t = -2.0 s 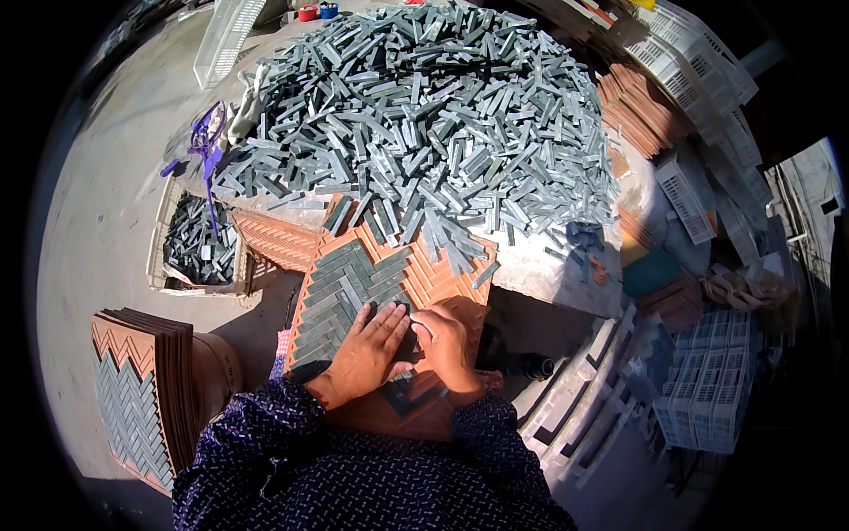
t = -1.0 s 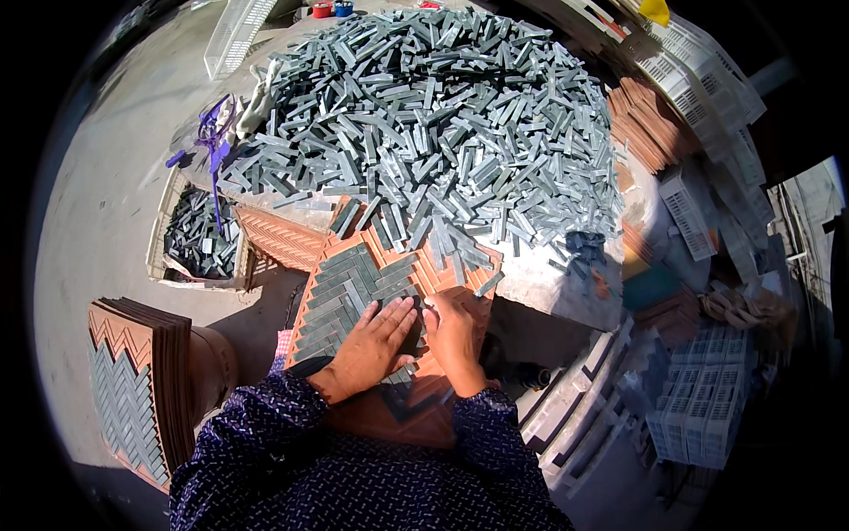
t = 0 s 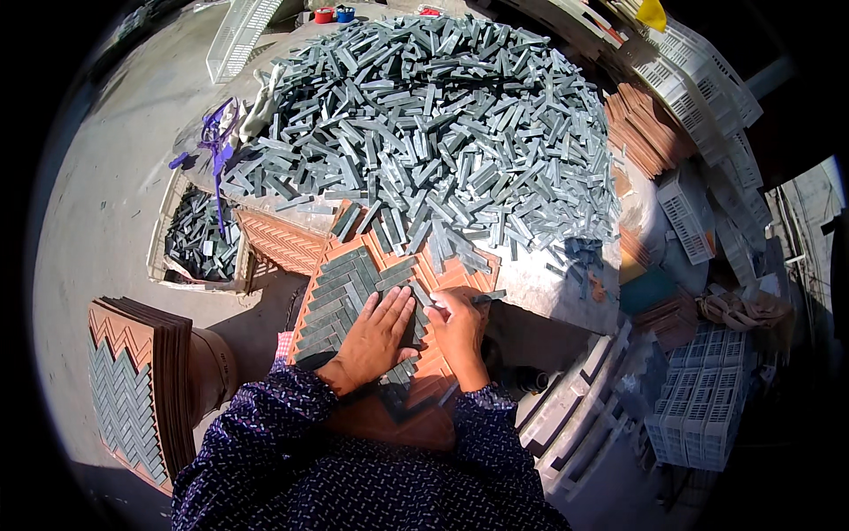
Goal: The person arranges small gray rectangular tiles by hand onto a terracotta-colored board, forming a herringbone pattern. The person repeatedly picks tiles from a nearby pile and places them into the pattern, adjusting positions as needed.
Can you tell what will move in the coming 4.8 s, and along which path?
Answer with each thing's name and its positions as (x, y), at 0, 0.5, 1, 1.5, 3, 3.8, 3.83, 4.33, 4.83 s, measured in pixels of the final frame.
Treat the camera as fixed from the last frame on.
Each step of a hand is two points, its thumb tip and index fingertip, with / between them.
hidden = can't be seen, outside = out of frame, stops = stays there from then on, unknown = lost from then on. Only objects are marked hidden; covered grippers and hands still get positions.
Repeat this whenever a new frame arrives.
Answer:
left hand: (416, 356)/(410, 300) (419, 358)/(418, 306) (413, 362)/(416, 313) (354, 386)/(356, 345) (358, 389)/(357, 361) (372, 350)/(365, 305) (372, 351)/(365, 304) (382, 366)/(380, 318) (420, 351)/(425, 300)
right hand: (428, 310)/(434, 296) (428, 313)/(429, 296) (428, 311)/(430, 299) (430, 304)/(429, 295) (375, 325)/(378, 316) (446, 277)/(454, 266) (442, 274)/(452, 262) (438, 301)/(438, 293) (481, 290)/(479, 277)

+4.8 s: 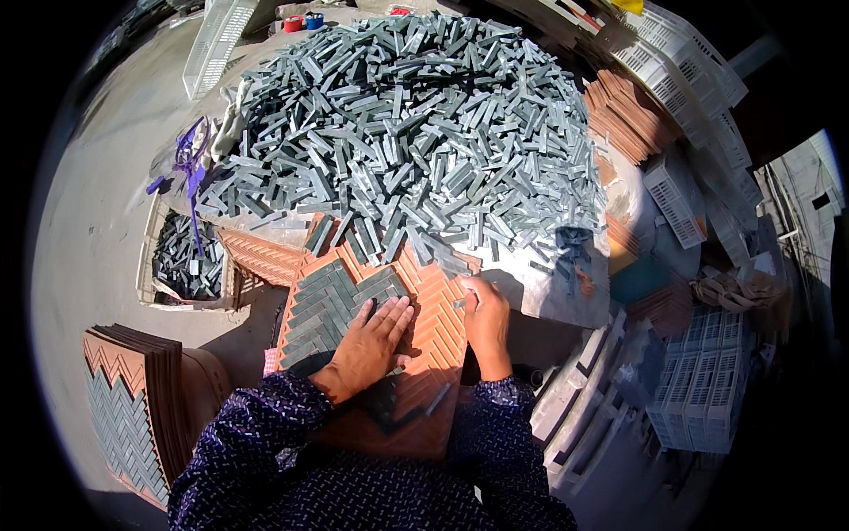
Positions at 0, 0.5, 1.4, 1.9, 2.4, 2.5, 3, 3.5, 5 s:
gray rectangular tile: (464, 301) (472, 314) (419, 401) stops
gray rectangular tile: (436, 400) (436, 400) (436, 400) (443, 407) (437, 427) (437, 427) (435, 421) hidden (434, 424)
left hand: (409, 359)/(410, 307) (404, 354)/(412, 311) (379, 428)/(394, 409) (400, 427)/(417, 388) (384, 429)/(402, 390) (380, 427)/(399, 390) (403, 413)/(429, 387) (404, 431)/(428, 404) (402, 279)/(411, 276)
right hand: (467, 293)/(464, 280) (473, 325)/(472, 310) (434, 397)/(426, 385) (452, 416)/(453, 407) (434, 440)/(441, 425) (435, 440)/(440, 426) (438, 431)/(441, 420) (450, 275)/(456, 248) (466, 313)/(476, 293)

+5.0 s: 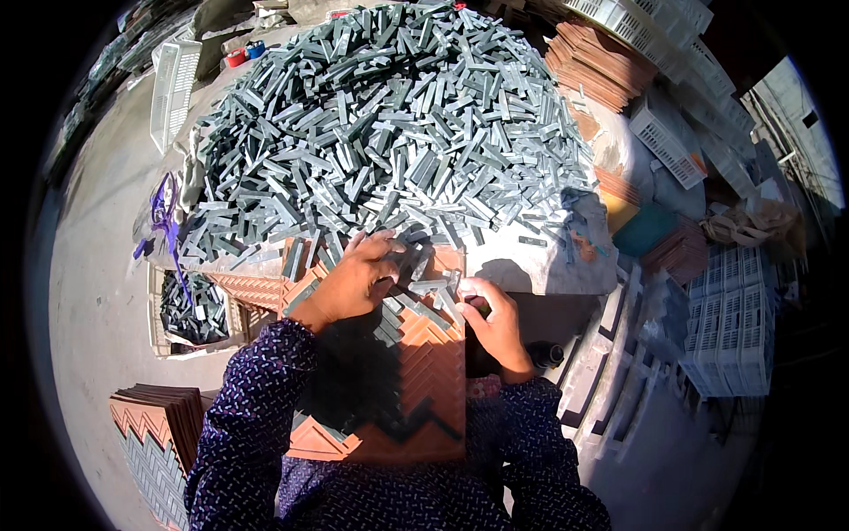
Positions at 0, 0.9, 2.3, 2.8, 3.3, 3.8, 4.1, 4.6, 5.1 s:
gray rectangular tile: (448, 304) (455, 356) (444, 379) (450, 394) (448, 400) (447, 406) stops
gray rectangular tile: (402, 269) (416, 412) hidden hidden hidden hidden (412, 413) (412, 413) hidden
gray rectangular tile: hidden (430, 296) (430, 296) (430, 296) (425, 317) (421, 323) (421, 323) (412, 319) (423, 393)
gray rectangular tile: hidden (441, 289) (441, 289) (441, 289) (436, 311) (434, 318) stops
gray rectangular tile: hidden (449, 288) (449, 288) (449, 288) (444, 319) (441, 349) (455, 387) (446, 388) (447, 391)
left hand: (382, 286)/(389, 281) (399, 427)/(405, 418) (426, 455)/(439, 415) (432, 451)/(439, 410) (432, 440)/(441, 405) (425, 434)/(441, 407) (413, 371)/(413, 344) (416, 345)/(413, 326) (412, 408)/(413, 392)
right hand: (455, 307)/(461, 284) (467, 372)/(467, 360) (453, 391)/(455, 379) (453, 389)/(451, 383) (448, 301)/(450, 289) (450, 354)/(440, 342) (455, 392)/(458, 378) (444, 395)/(445, 378) (435, 383)/(436, 376)

